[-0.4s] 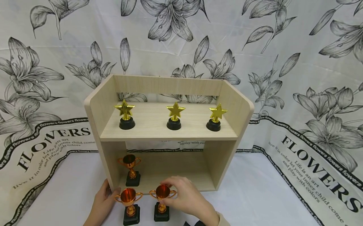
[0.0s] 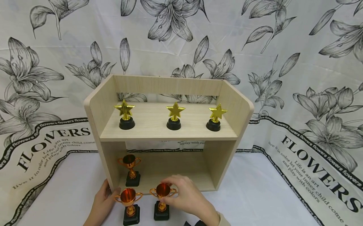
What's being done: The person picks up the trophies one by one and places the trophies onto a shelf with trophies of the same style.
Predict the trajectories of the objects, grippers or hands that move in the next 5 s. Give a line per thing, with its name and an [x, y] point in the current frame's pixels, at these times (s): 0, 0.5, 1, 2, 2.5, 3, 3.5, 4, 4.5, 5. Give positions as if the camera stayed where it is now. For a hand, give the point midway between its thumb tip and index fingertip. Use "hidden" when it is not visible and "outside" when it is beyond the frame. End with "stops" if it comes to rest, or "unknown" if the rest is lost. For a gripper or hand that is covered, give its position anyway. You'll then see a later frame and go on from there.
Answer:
bronze cup trophy with black base: [162, 201] [163, 198] [164, 194] [166, 188] [167, 186] [168, 182] [168, 177] [169, 172] stops
right hand: [166, 190] [167, 187] [168, 182] [171, 177] [171, 175] [173, 172] [173, 166] [173, 160] stops

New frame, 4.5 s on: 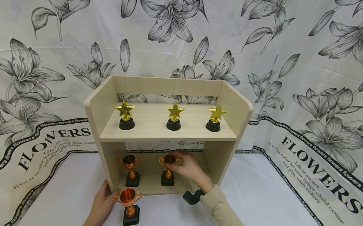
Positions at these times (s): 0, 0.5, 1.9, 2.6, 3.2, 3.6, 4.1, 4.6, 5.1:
right hand: [173, 160] [172, 159] [172, 159] [168, 164] [164, 166] [161, 167] [156, 171] [150, 174] [143, 181]

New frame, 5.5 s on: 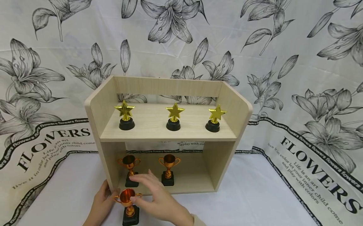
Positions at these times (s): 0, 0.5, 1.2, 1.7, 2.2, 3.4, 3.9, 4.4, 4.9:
bronze cup trophy with black base: [129, 207] [129, 207] [128, 207] [128, 207] [129, 207] [139, 203] [143, 201] [150, 199] [157, 192]
right hand: [137, 187] [131, 192] [130, 195] [128, 195] [128, 195] [139, 190] [143, 188] [149, 186] [159, 180]

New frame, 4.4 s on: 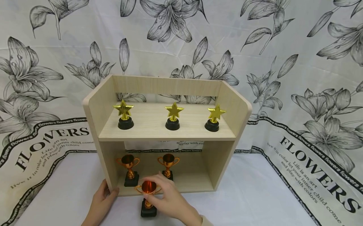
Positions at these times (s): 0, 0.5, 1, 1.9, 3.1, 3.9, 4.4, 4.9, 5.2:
bronze cup trophy with black base: [149, 198] [157, 191] [163, 189] [174, 184] [187, 178] [193, 173] stops
right hand: [148, 185] [158, 180] [165, 175] [177, 172] [190, 166] [197, 161] stops

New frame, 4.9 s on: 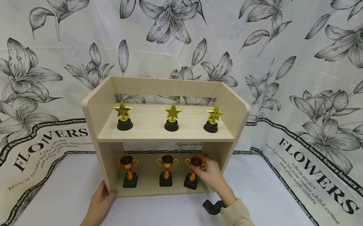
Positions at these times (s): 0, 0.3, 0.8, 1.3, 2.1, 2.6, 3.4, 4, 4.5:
right hand: [198, 161] [198, 161] [200, 160] [202, 159] [203, 157] [204, 157] [203, 158] [203, 158] [205, 161]

